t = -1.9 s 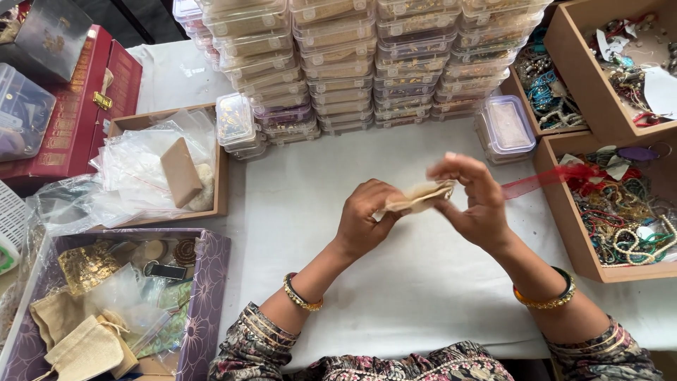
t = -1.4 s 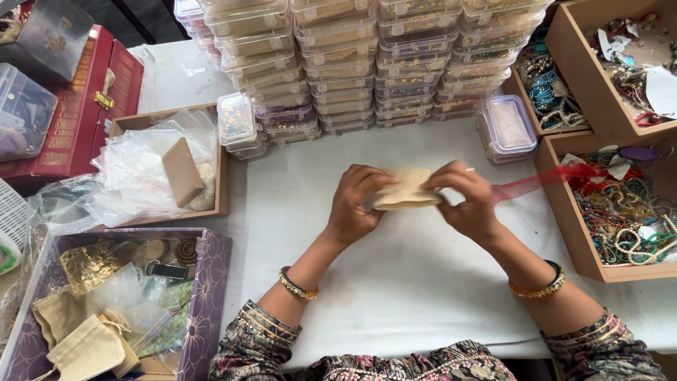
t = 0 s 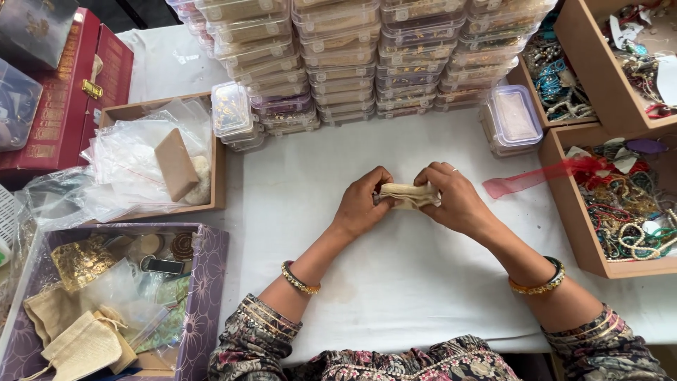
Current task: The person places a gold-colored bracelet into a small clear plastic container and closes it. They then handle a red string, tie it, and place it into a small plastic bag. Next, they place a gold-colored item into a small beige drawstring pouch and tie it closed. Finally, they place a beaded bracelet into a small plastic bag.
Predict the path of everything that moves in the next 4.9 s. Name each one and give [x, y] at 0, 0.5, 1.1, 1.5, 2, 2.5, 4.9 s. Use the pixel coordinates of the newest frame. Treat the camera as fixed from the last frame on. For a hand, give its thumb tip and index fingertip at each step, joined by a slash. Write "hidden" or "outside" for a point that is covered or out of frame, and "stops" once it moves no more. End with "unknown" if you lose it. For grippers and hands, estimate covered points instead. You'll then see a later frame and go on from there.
beige drawstring pouch: [407, 195] [381, 175] [418, 189] [412, 195] [401, 207] [398, 203] [479, 212]
left hand: [399, 204]/[387, 188] [372, 167]/[360, 168] [386, 185]/[387, 176] [399, 199]/[408, 186] [399, 193]/[397, 182] [400, 194]/[394, 190] [161, 343]/[162, 321]
right hand: [418, 208]/[416, 185] [428, 182]/[426, 177] [417, 186]/[420, 173] [412, 187]/[410, 176] [408, 196]/[396, 181] [409, 193]/[412, 186] [481, 210]/[490, 213]

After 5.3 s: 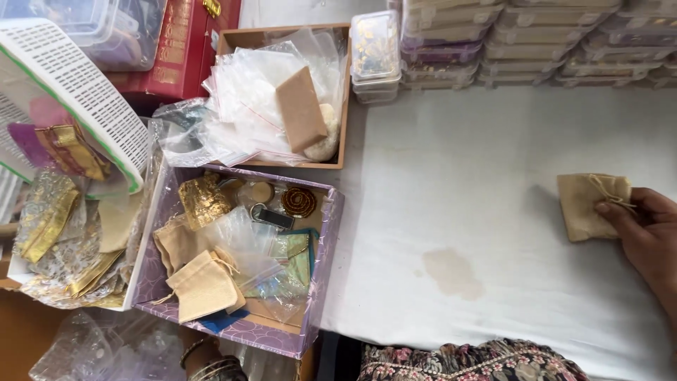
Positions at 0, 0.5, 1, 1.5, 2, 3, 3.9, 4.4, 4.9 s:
beige drawstring pouch: [593, 206] [570, 207] [611, 205] [617, 195] [610, 197] [633, 205] [569, 238] [604, 217] [540, 213]
small clear plastic container with red sticker: hidden hidden [472, 210] [554, 187] [554, 186] [554, 181] [574, 192] [575, 215] [577, 206]
left hand: [221, 304]/[221, 281] [181, 322]/[175, 297] [462, 258]/[435, 202] [546, 216]/[551, 152] [528, 217]/[547, 168] [526, 212]/[545, 169] [551, 215]/[563, 182] [538, 244]/[588, 164] [539, 245]/[592, 172]
right hand: [601, 205]/[607, 204] [583, 205]/[584, 195] [628, 203]/[617, 189] [639, 190]/[619, 182] [631, 191]/[607, 183] [659, 197]/[627, 181] [579, 240]/[584, 225] [617, 217]/[623, 209] [572, 224]/[556, 221]

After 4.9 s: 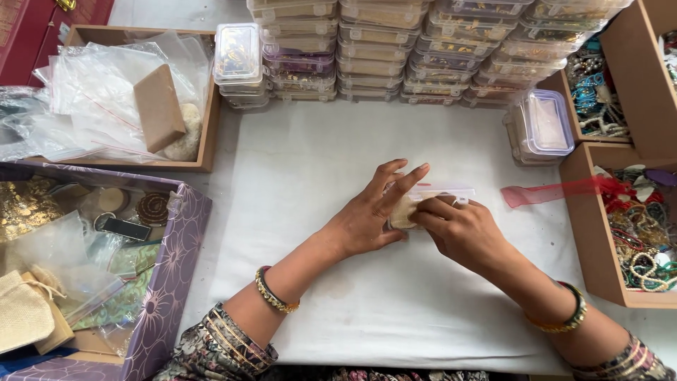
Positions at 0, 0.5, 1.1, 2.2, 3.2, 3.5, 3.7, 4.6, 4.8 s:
beige drawstring pouch: [406, 213] [416, 211] [427, 199] [392, 185] hidden hidden hidden hidden hidden
small clear plastic container with red sticker: [428, 203] [438, 195] [431, 193] [408, 189] [592, 122] [584, 119] [586, 120] hidden hidden
left hand: [405, 241]/[427, 168] [405, 239]/[429, 169] [406, 240]/[427, 191] [377, 223]/[386, 176] [409, 230]/[413, 197] [406, 236]/[413, 202] [403, 237]/[413, 203] outside/[115, 335] outside
right hand: [431, 221]/[418, 219] [435, 246]/[426, 219] [462, 222]/[465, 213] [440, 232]/[442, 177] [526, 155]/[572, 117] [533, 155]/[568, 114] [534, 156]/[574, 113] [459, 199]/[446, 179] [459, 196]/[447, 178]

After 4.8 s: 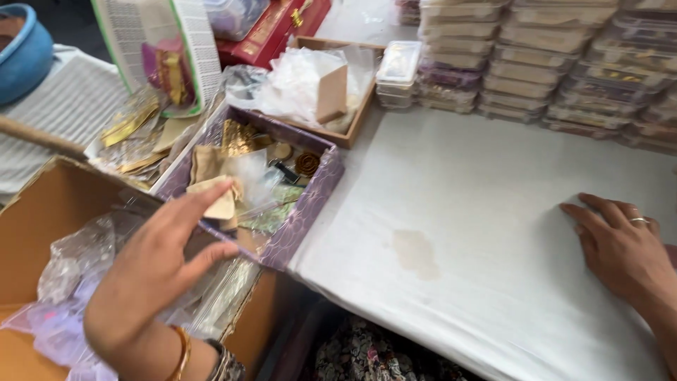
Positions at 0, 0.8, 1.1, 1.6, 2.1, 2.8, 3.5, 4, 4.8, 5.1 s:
small clear zip bag: hidden hidden hidden [299, 96] [324, 32] [573, 199] [576, 209] stops
cream pearl bead strand: outside outside outside outside outside outside outside outside [541, 183] [534, 167]
left hand: [239, 248]/[228, 178] [270, 152]/[280, 140] [272, 122]/[276, 117] [296, 96]/[288, 91] [319, 42]/[298, 44] [561, 262]/[560, 232] [552, 240]/[561, 228] [553, 237]/[562, 228] [573, 148]/[580, 173] [549, 151]/[536, 169]
right hand: [580, 230]/[570, 209] [583, 220]/[574, 204] [584, 222]/[576, 206] [583, 230]/[575, 209] [583, 238]/[571, 214] [590, 246]/[586, 233] outside outside [587, 177]/[599, 152] [559, 160]/[562, 142]

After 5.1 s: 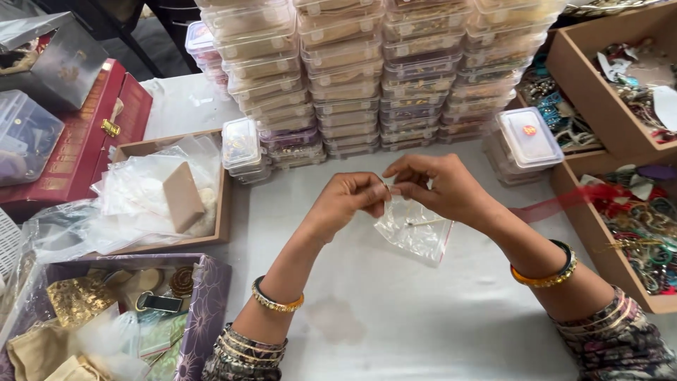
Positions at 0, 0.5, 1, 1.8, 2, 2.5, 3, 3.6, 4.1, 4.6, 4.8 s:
cream pearl bead strand: [389, 192] [382, 190] [391, 187] [392, 179] [385, 175] [395, 188] [399, 193] [393, 197] [394, 190] [392, 200] [387, 195]
left hand: [385, 188]/[385, 203] [364, 169]/[373, 165] [389, 182]/[404, 194] [385, 181]/[404, 171] [380, 180]/[393, 161] [394, 193]/[402, 181] [397, 196]/[402, 195] [393, 190]/[399, 195] [393, 186]/[398, 192] [393, 194]/[389, 193] [387, 190]/[377, 188]
right hand: [396, 192]/[391, 177] [400, 208]/[393, 201] [406, 194]/[407, 190] [403, 201]/[400, 192] [400, 205]/[395, 194] [402, 193]/[406, 185] [400, 199]/[391, 178] [397, 200]/[390, 181] [399, 197]/[390, 176] [403, 178]/[375, 174] [398, 180]/[373, 175]

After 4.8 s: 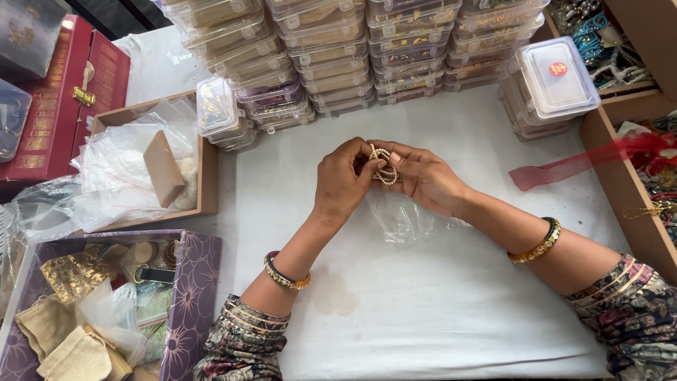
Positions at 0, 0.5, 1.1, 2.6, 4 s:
small clear zip bag: [415, 215] [415, 215] [416, 184] [408, 167] [396, 179]
cream pearl bead strand: [383, 166] [396, 157] [426, 134] [417, 176] [406, 177]
left hand: [383, 161]/[371, 159] [383, 165]/[389, 150] [373, 193]/[387, 193] [397, 171]/[389, 162] [398, 166]/[396, 157]
right hand: [394, 151]/[367, 144] [398, 145]/[380, 145] [425, 122]/[411, 121] [416, 182]/[407, 174] [410, 181]/[413, 165]

